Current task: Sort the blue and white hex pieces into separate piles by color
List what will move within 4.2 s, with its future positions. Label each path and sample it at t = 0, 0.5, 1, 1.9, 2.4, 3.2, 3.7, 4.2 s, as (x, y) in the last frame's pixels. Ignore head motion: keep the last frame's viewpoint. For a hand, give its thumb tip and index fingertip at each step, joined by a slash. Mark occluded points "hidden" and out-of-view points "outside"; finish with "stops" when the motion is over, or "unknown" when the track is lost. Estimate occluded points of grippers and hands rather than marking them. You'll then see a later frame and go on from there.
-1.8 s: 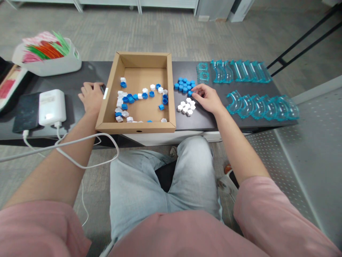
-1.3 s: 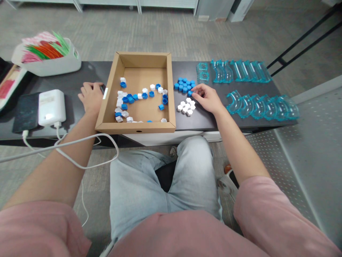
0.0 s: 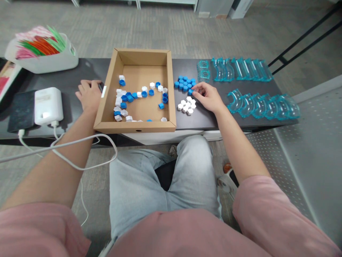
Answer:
blue hex piece: (161, 106) (161, 106) (161, 106) (161, 106) (161, 106) (161, 106) (161, 105) (183, 75)
right hand: (189, 93)/(191, 90) (188, 93)/(191, 90) (188, 93)/(192, 90) (188, 93)/(191, 90) (188, 93)/(192, 91) (191, 94)/(190, 93) (155, 107)/(154, 101) (177, 81)/(178, 73)

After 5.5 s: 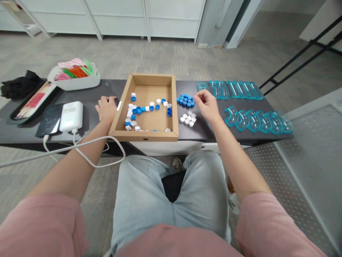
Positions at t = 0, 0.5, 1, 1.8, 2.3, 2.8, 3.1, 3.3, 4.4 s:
white hex piece: (152, 104) (153, 103) (201, 105) (198, 117) stops
right hand: (190, 95)/(192, 99) (153, 104)/(151, 106) (198, 105)/(199, 103) (199, 121)/(196, 114) (199, 120)/(196, 115) stops

